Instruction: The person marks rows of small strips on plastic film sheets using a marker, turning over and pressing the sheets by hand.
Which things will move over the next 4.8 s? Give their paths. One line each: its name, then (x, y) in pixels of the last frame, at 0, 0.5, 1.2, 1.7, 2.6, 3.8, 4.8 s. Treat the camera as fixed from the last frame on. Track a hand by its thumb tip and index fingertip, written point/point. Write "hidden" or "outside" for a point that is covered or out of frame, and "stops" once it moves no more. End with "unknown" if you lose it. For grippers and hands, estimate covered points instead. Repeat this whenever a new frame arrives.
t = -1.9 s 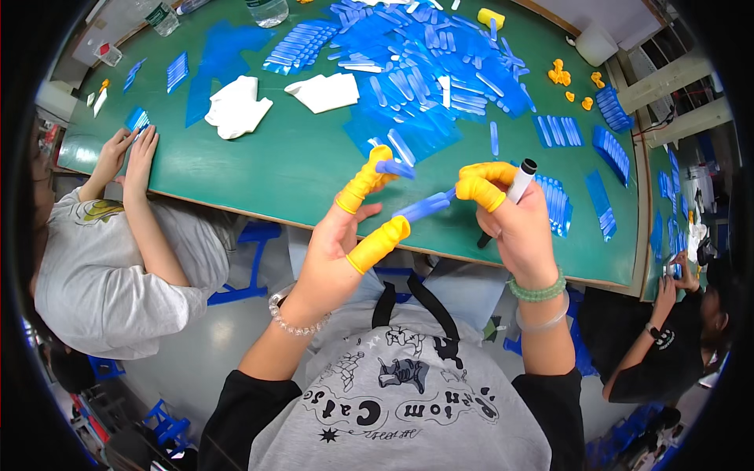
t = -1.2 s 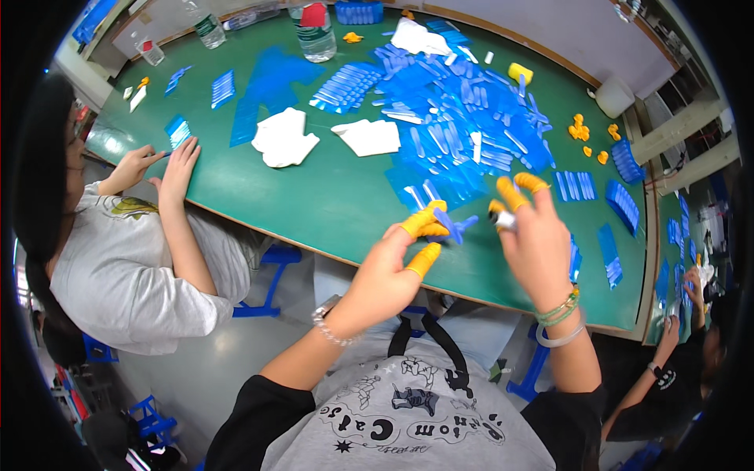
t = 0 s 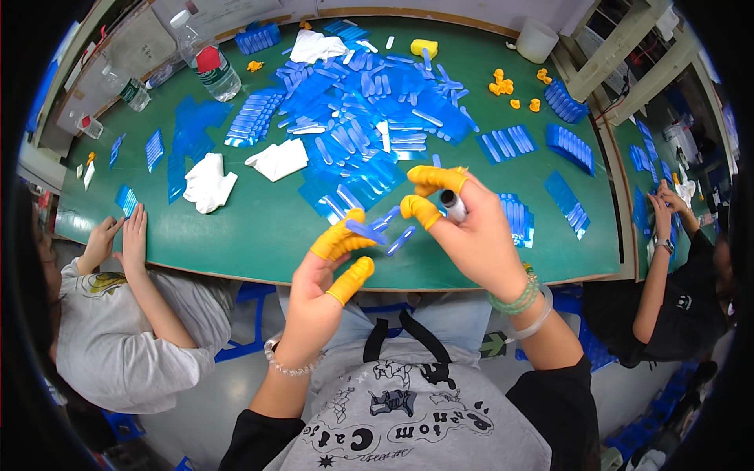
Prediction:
white marker with black ends: (455, 207) (453, 226) (432, 204) (447, 159) (406, 171) (316, 186) (382, 185)
blue film sheet with a row of strips: hidden hidden hidden (242, 126) (249, 126) (283, 217) (289, 213)
folded white cloth: (279, 159) (279, 159) (279, 159) (279, 159) (279, 159) (323, 203) (316, 205)
small blue strip: (366, 232) (400, 231) (416, 226) (428, 222) stops
left hand: (367, 267)/(353, 218) (391, 275)/(389, 230) (304, 246)/(261, 209) (251, 182)/(224, 155) (255, 128)/(224, 95) (275, 258)/(244, 198) (288, 248)/(274, 200)
right hand: (413, 212)/(415, 180) (403, 238)/(405, 226) (430, 226)/(444, 199) (423, 192)/(419, 163) (377, 200)/(373, 180) (314, 226)/(286, 180) (360, 231)/(347, 204)

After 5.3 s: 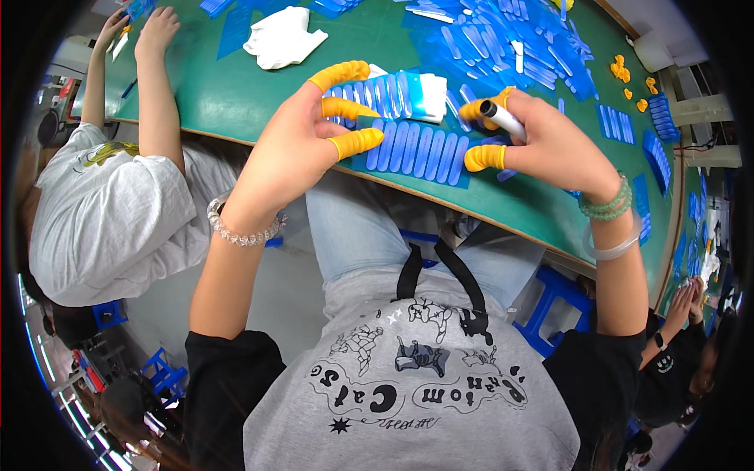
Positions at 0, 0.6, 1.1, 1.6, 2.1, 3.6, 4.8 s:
white marker with black ends: (508, 122) (527, 141) (481, 217) (497, 231) (505, 200) outside (525, 169)
blue film sheet with a row of strips: (417, 153) (414, 134) (418, 154) (400, 147) stops
left hand: (374, 140)/(361, 79) (366, 140)/(362, 75) (342, 168)/(372, 152) (376, 210)/(365, 165) (375, 200)/(360, 159) (337, 202)/(318, 172) (393, 208)/(380, 168)
right hand: (478, 159)/(477, 125) (498, 149)/(497, 131) (486, 203)/(488, 188) (466, 208)/(466, 174) (457, 175)/(456, 146) outside (560, 179)/(519, 172)

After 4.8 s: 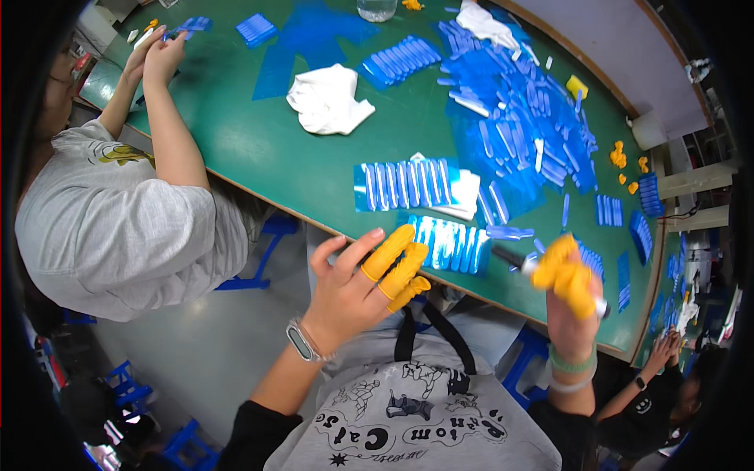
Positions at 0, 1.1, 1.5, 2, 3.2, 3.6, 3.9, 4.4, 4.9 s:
white marker with black ends: (544, 274) (415, 370) (413, 369) (411, 366) (543, 231) (431, 172) (434, 169) (435, 181) (439, 192)
left hand: (416, 287)/(414, 254) (396, 282)/(408, 260) (395, 278)/(407, 258) (394, 276)/(408, 257) (401, 294)/(395, 254) (428, 307)/(422, 267) (422, 299)/(423, 269) (422, 296)/(423, 270) (412, 285)/(400, 248)
right hand: (570, 284)/(538, 275) (393, 352)/(395, 336) (398, 349)/(396, 332) (405, 352)/(396, 327) (596, 177)/(550, 198) (421, 96)/(395, 129) (423, 99)/(396, 123) (429, 123)/(395, 131) (428, 123)/(402, 145)

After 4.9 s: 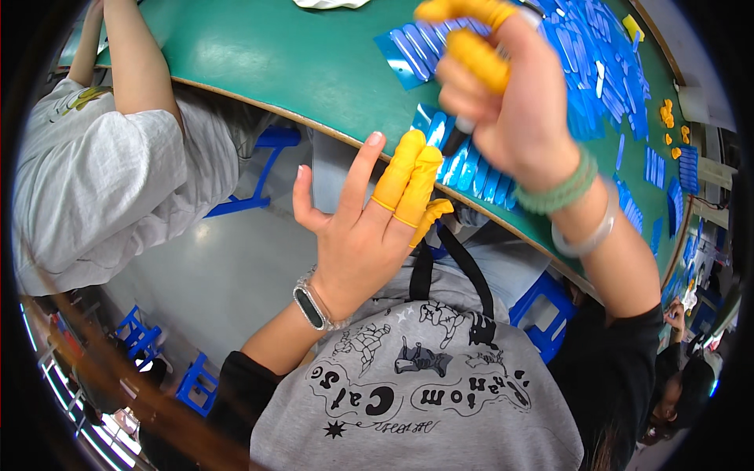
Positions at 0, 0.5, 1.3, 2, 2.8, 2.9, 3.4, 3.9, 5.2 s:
white marker with black ends: (485, 88) (524, 79) (560, 85) (554, 288) (513, 275) (513, 277) (515, 273) (519, 291) (631, 221)
blue film sheet with a row of strips: (464, 158) (464, 158) (464, 158) (464, 158) (477, 187) (477, 189) (475, 187) (475, 186) (477, 139)
small white strip: hidden hidden hidden hidden (478, 179) (478, 179) (478, 179) (482, 181) (505, 195)
left hand: (434, 209)/(422, 159) (429, 207)/(424, 164) (427, 206)/(431, 165) (433, 215)/(438, 181) (416, 212)/(433, 189) (415, 212)/(433, 188) (421, 209)/(437, 185) (420, 204)/(436, 185) (419, 169)/(430, 126)
right hand: outside/(435, 17) outside (580, 4)/(548, 6) (571, 248)/(548, 275) (553, 228)/(526, 266) (556, 234)/(531, 260) (560, 235)/(535, 248) (574, 251)/(545, 260) (691, 202)/(655, 164)

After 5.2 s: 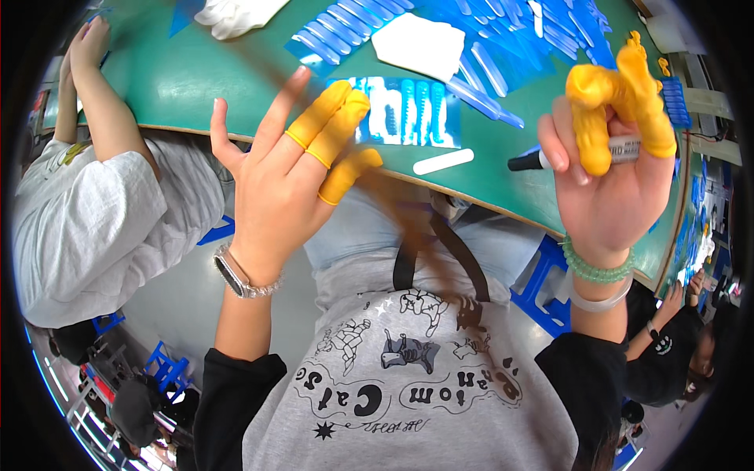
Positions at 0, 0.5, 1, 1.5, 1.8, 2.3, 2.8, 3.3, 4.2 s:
white marker with black ends: (589, 153) (452, 60) (471, 28) (463, 39) (469, 24) (477, 70) (566, 51) (554, 21) (579, 53)
blue film sheet with a row of strips: (398, 112) (384, 114) (384, 114) (384, 114) (384, 114) (384, 114) (372, 134) (356, 69) (480, 107)
small blue strip: (558, 141) (558, 141) (558, 141) (558, 141) (558, 141) (558, 141) (558, 141) (534, 130) (485, 113)
left hand: (357, 157)/(355, 113) (411, 188)/(387, 132) (411, 184)/(385, 129) (420, 199)/(406, 141) (420, 198)/(408, 143) (417, 195)/(405, 144) (398, 187)/(391, 148) (283, 106)/(293, 61) (451, 156)/(488, 44)
right hand: (664, 112)/(595, 73) outside/(343, 32) outside outside outside outside/(373, 22) (521, 39)/(541, 7) (546, 141)/(583, 48) (541, 178)/(532, 147)

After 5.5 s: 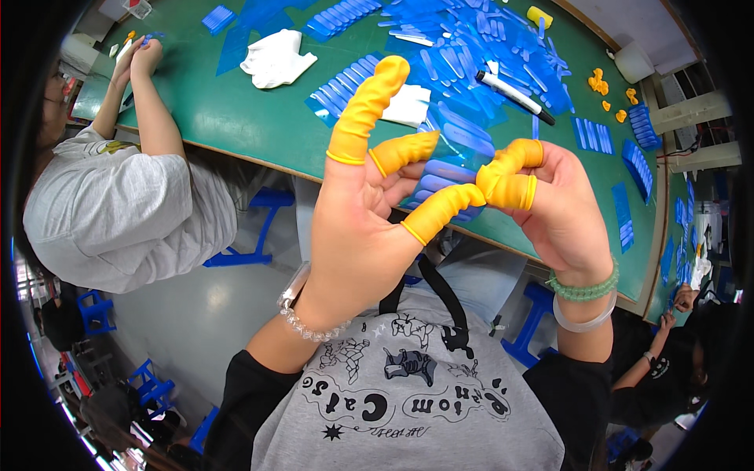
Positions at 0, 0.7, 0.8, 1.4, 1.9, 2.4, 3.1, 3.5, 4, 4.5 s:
blue film sheet with a row of strips: (454, 165) (469, 161) (462, 152) (448, 153) (451, 147) (452, 161) (348, 180) (431, 176) (471, 197) (469, 194)
left hand: (460, 199)/(374, 75) (464, 172)/(397, 77) (452, 157)/(392, 75) (437, 156)/(372, 87) (447, 163)/(386, 88) (446, 172)/(383, 96) (341, 193)/(292, 124) (420, 204)/(354, 91) (444, 238)/(384, 100) (455, 221)/(413, 112)
right hand: (494, 181)/(481, 174) (511, 181)/(499, 168) (499, 180)/(490, 159) (498, 153)/(493, 108) (494, 155)/(497, 109) (465, 175)/(488, 106) (444, 203)/(460, 142) (454, 195)/(491, 76) (486, 215)/(523, 86) (493, 214)/(533, 98)

